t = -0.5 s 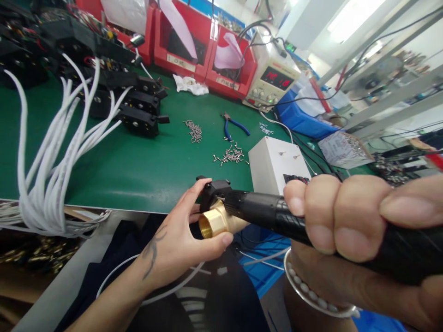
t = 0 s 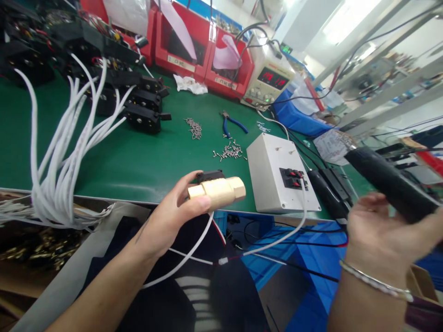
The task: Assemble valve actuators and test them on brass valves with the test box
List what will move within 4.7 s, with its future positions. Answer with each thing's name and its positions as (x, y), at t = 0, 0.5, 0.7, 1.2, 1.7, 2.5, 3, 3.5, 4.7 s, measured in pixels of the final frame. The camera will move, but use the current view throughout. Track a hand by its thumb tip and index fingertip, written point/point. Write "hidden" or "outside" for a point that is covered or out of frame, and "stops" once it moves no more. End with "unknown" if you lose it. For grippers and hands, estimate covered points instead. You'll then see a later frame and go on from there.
brass valve with black actuator and white cable: (216, 192) (215, 193) (220, 200) (217, 196) (217, 197) stops
black electric screwdriver: (327, 189) (330, 176) stops
left hand: (214, 195)/(209, 174) (218, 204)/(201, 169) (224, 214)/(201, 170) (221, 209)/(200, 170) (221, 210)/(201, 171) (223, 209)/(205, 169) (224, 212)/(203, 170) (224, 213)/(206, 172) (223, 211)/(202, 171)

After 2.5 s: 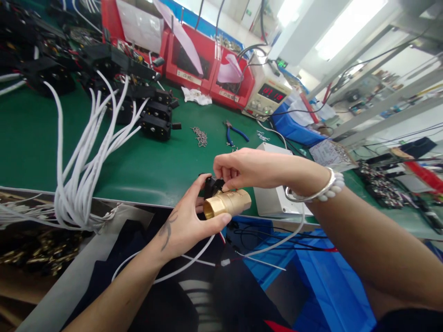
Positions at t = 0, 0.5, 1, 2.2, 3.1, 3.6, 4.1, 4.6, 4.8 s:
brass valve with black actuator and white cable: (226, 202) (226, 203) (227, 204) (225, 204) (221, 195) (208, 171) (223, 180) (213, 180) (197, 174)
left hand: (232, 212)/(212, 175) (232, 215)/(210, 176) (233, 216)/(213, 177) (232, 214)/(209, 176) (222, 200)/(204, 175) (205, 170)/(201, 163) (223, 174)/(222, 173) (209, 175)/(212, 169) (194, 171)/(196, 163)
right hand: (228, 185)/(220, 181) (229, 165)/(221, 167) (222, 160)/(219, 162) (221, 187)/(219, 193) (221, 152)/(214, 153) (209, 208)/(203, 212) (225, 196)/(220, 200) (216, 200)/(210, 199) (234, 169)/(234, 164)

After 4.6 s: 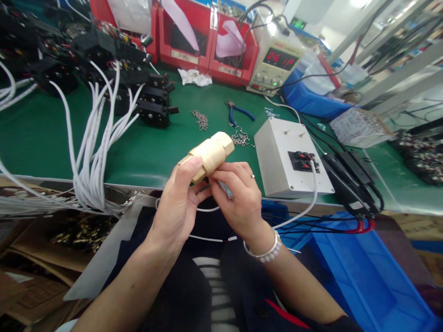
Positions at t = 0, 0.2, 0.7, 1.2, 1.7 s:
brass valve with black actuator and white cable: (208, 158) (192, 153) (191, 153) (191, 154) (210, 163)
left hand: (201, 151)/(208, 148) (185, 147)/(192, 143) (183, 148)/(185, 149) (178, 147)/(191, 148) (200, 158)/(212, 154)
right hand: (214, 178)/(208, 178) (234, 147)/(234, 143) (239, 151)/(234, 147) (231, 165)/(224, 164) (228, 178)/(223, 180)

